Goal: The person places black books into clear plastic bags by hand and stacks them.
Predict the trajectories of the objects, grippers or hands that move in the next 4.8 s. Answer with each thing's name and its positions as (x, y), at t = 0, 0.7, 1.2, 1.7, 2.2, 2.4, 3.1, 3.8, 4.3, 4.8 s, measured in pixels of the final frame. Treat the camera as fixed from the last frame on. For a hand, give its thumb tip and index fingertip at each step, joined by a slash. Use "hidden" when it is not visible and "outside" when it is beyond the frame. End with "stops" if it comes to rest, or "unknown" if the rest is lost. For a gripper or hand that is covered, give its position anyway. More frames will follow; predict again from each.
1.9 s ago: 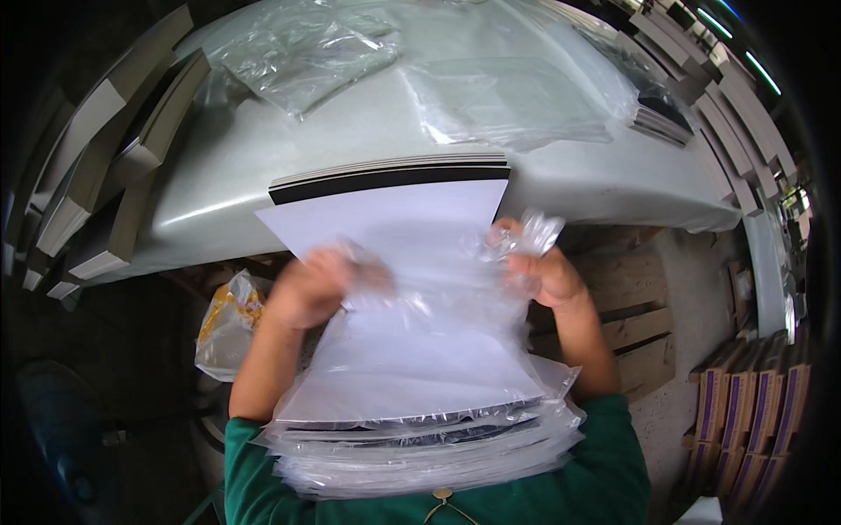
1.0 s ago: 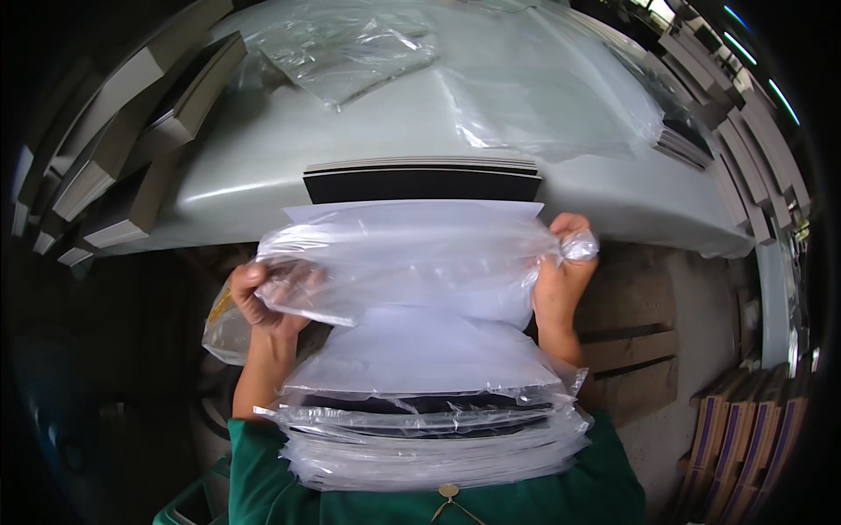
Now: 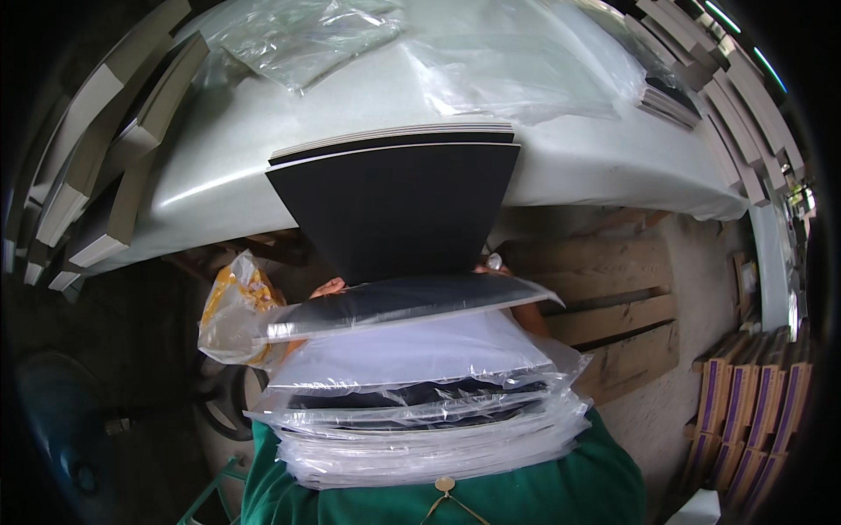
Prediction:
bunch of clear plastic bags: (494, 264) (460, 210) (429, 223) (433, 228) (438, 236) (440, 244) (530, 227) (547, 248) (523, 257) (545, 257)
clear plastic bag: (410, 307) (420, 355) stops
black and white book: (414, 307) (420, 358) stops
clear plastic bag: hidden hidden hidden hidden hidden (409, 230) (468, 282) (441, 251) (385, 190) (388, 276)
black and white book: (398, 210) (398, 210) (398, 210) (398, 210) (398, 210) (398, 210) (398, 210) (398, 210) (398, 210) (393, 254)
left hand: (333, 285)/(332, 282) (452, 273)/(459, 258) (402, 248)/(406, 233) (390, 211)/(391, 218) (389, 222)/(394, 219) (376, 209)/(387, 215) (430, 319)/(420, 315) (343, 280)/(356, 290) (287, 221)/(283, 170) (297, 300)/(296, 293)
right hand: (482, 265)/(479, 263) (473, 147)/(413, 132) (438, 191)/(425, 169) (425, 220)/(415, 200) (436, 213)/(424, 207) (449, 226)/(431, 222) (519, 232)/(538, 231) (560, 223)/(524, 196) (540, 179)/(535, 151) (525, 254)/(524, 248)

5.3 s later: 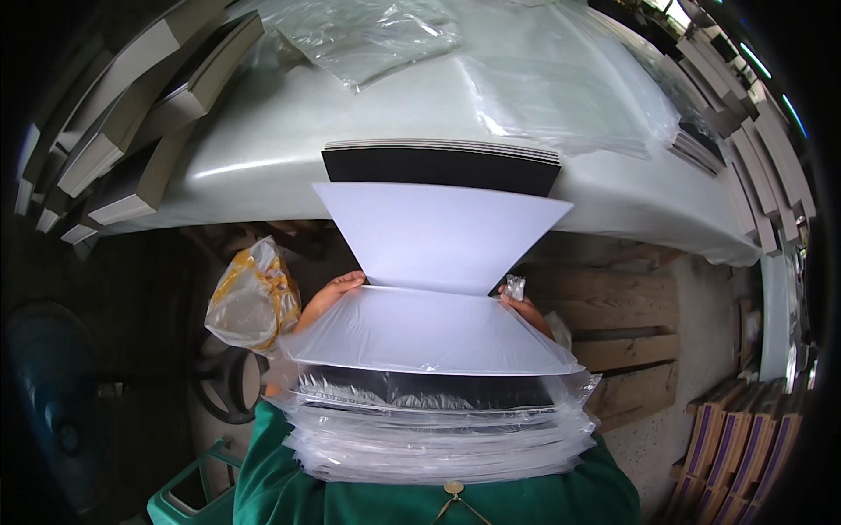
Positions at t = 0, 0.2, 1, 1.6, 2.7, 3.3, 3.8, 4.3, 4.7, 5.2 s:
bunch of clear plastic bags: (515, 287) (510, 282) (500, 234) (497, 249) (550, 267) (548, 277) (589, 292) (512, 280) (517, 241) (490, 246)
clear plastic bag: (427, 335) (435, 311) (444, 345) (444, 345) (444, 345) (444, 345) (444, 345) (444, 345) hidden hidden
black and white book: (427, 335) (435, 311) (444, 345) (444, 345) (444, 345) (444, 345) (444, 345) (444, 345) hidden hidden
clear plastic bag: hidden hidden hidden (460, 244) (448, 254) (436, 230) (451, 279) (426, 331) (451, 356) (451, 356)
black and white book: (440, 236) (440, 236) (440, 236) (440, 236) (440, 236) (429, 225) (442, 296) (425, 331) (448, 358) (448, 358)
left hand: (358, 290)/(365, 286) (367, 280)/(372, 279) (484, 266)/(469, 238) (429, 215)/(435, 227) (325, 201)/(349, 197) (293, 227)/(294, 189) (326, 246)/(343, 239) (366, 286)/(367, 289) (479, 269)/(481, 237) (453, 229)/(452, 236)
right hand: (507, 296)/(501, 297) (496, 289)/(495, 292) (506, 224)/(461, 190) (507, 225)/(487, 229) (536, 265)/(523, 269) (576, 219)/(587, 202) (575, 287)/(561, 252) (498, 281)/(495, 276) (542, 207)/(474, 174) (493, 230)/(485, 224)

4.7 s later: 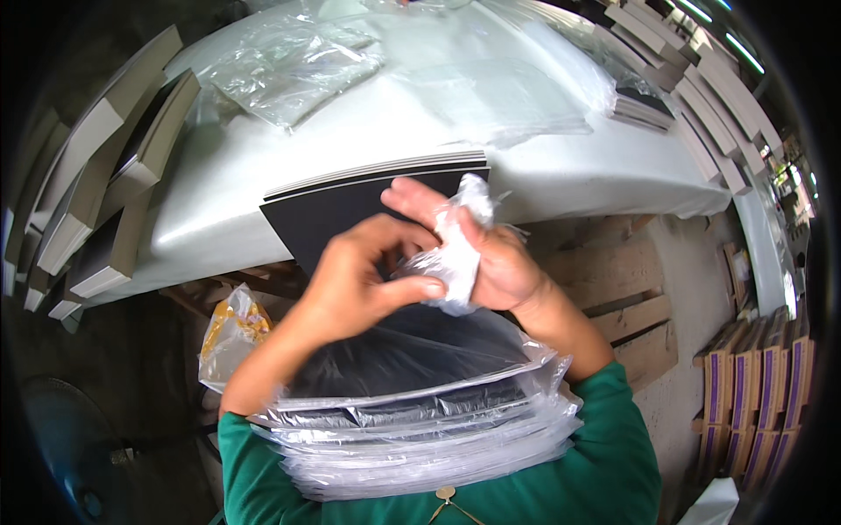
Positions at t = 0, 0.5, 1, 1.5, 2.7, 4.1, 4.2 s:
bunch of clear plastic bags: (456, 247) (432, 258) (453, 265) (539, 243) (490, 277) (486, 291) (483, 291)
clear plastic bag: hidden hidden (406, 257) (452, 286) (386, 223) (395, 336) (395, 340)
black and white book: (348, 220) (348, 220) (348, 220) (348, 220) (348, 220) (395, 336) (395, 340)
left hand: (426, 281)/(423, 250) (391, 250)/(394, 256) (347, 234)/(369, 250) (369, 371)/(364, 354) (300, 235)/(287, 201) (334, 310)/(339, 312) (335, 310)/(340, 312)
right hand: (469, 210)/(405, 191) (432, 241)/(426, 237) (460, 266)/(459, 261) (553, 217)/(535, 214) (510, 170)/(525, 191) (469, 295)/(466, 292) (466, 296)/(464, 293)

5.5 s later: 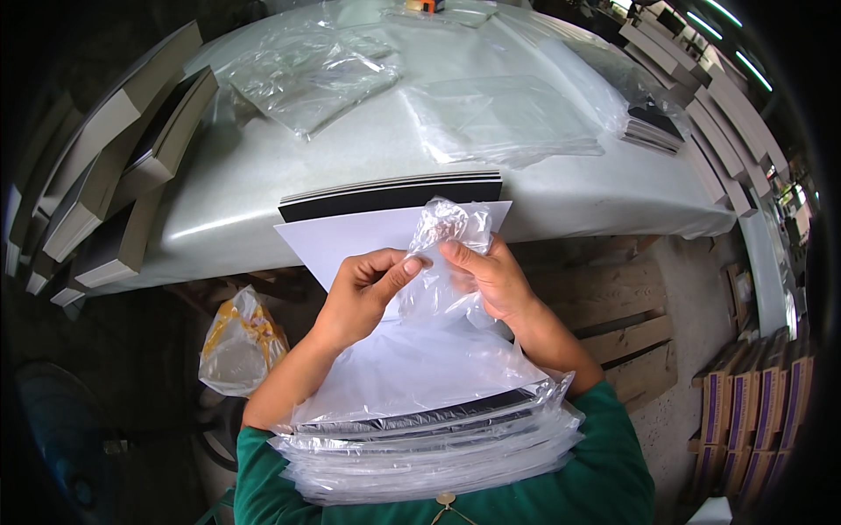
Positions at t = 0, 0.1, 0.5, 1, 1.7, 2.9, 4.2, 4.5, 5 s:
bunch of clear plastic bags: (444, 262) (449, 264) (465, 272) (544, 264) (520, 294) (528, 292) (437, 264) (441, 265) (434, 270)
clear plastic bag: hidden hidden (426, 276) (463, 293) (398, 276) (414, 386) stops
left hand: (417, 269)/(419, 274) (408, 263)/(412, 268) (376, 242)/(396, 255) (362, 303)/(369, 312) (283, 277)/(284, 269) (330, 317)/(329, 319) (406, 252)/(409, 255) (415, 264)/(418, 262) (416, 267)/(413, 271)
right hand: (447, 247)/(440, 245) (445, 245)/(437, 243) (456, 275)/(453, 269) (534, 252)/(521, 254) (533, 232)/(533, 233) (523, 269)/(514, 255) (443, 242)/(435, 224) (446, 252)/(437, 228) (444, 255)/(434, 248)

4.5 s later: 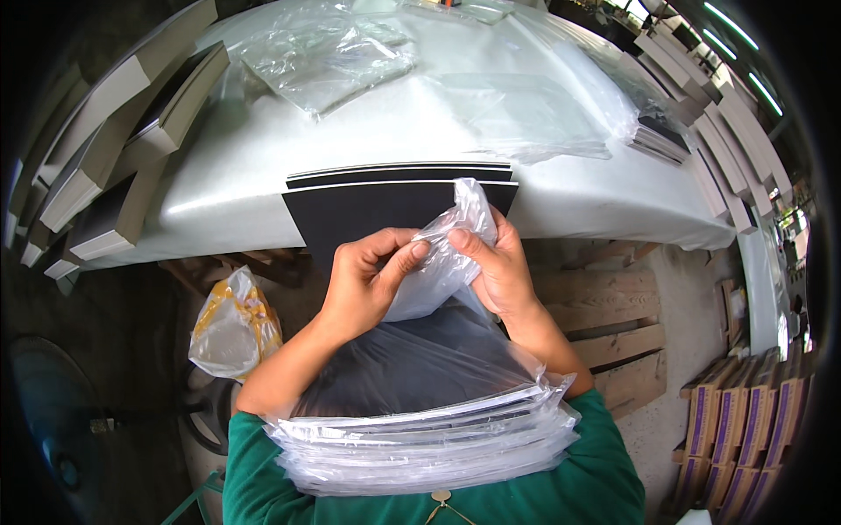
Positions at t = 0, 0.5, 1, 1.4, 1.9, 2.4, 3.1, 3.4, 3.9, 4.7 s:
bunch of clear plastic bags: (447, 252) (440, 257) (439, 264) (459, 259) (454, 276) (466, 284) (529, 289) (540, 281) (511, 296) (541, 274)
clear plastic bag: hidden hidden hidden hidden (435, 275) (434, 283) (459, 304) (466, 291) (393, 230) (410, 314)
black and white book: (381, 214) (381, 214) (381, 214) (381, 214) (381, 214) (381, 214) (381, 214) (381, 214) (381, 214) (410, 310)
left hand: (421, 249)/(423, 248) (422, 253)/(418, 256) (413, 254)/(414, 261) (445, 284)/(435, 262) (410, 246)/(419, 252) (399, 250)/(410, 265) (342, 348)/(361, 331) (335, 334)/(353, 321) (284, 244)/(291, 190) (306, 293)/(316, 284)
right hand: (453, 239)/(445, 215) (450, 242)/(441, 235) (459, 243)/(444, 241) (480, 239)/(465, 245) (492, 279)/(477, 271) (484, 282)/(469, 277) (539, 252)/(519, 267) (562, 264)/(523, 223) (527, 211)/(530, 188) (533, 293)/(523, 274)

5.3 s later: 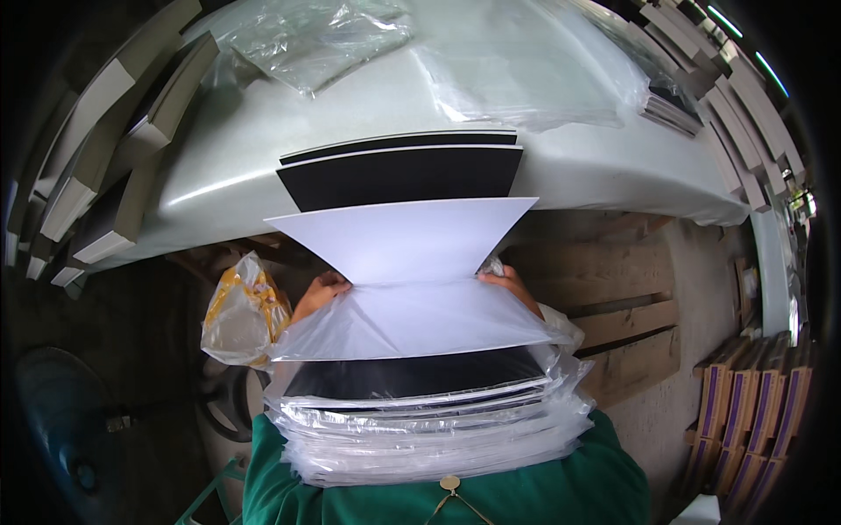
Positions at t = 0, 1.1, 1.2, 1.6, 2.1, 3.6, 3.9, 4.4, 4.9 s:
bunch of clear plastic bags: (494, 268) (465, 216) (466, 216) (474, 221) (506, 239) (557, 251) (494, 265) (532, 248) (460, 242)
clear plastic bag: hidden hidden (448, 220) (442, 215) (470, 260) (406, 257) (415, 297) (420, 327) (420, 327)
black and white book: (407, 240) (407, 240) (407, 240) (407, 240) (407, 240) (409, 268) (416, 297) (420, 327) (420, 327)
left hand: (345, 284)/(347, 285) (424, 213)/(424, 212) (425, 215)/(427, 217) (399, 194)/(408, 209) (426, 275)/(425, 280) (304, 260)/(314, 254) (344, 278)/(345, 279) (346, 275)/(357, 268) (452, 265)/(448, 252)
right hand: (483, 273)/(482, 275) (467, 210)/(438, 193) (467, 204)/(448, 196) (474, 221)/(459, 213) (505, 225)/(498, 209) (537, 261)/(523, 240) (482, 279)/(474, 277) (542, 226)/(490, 200) (454, 219)/(431, 200)

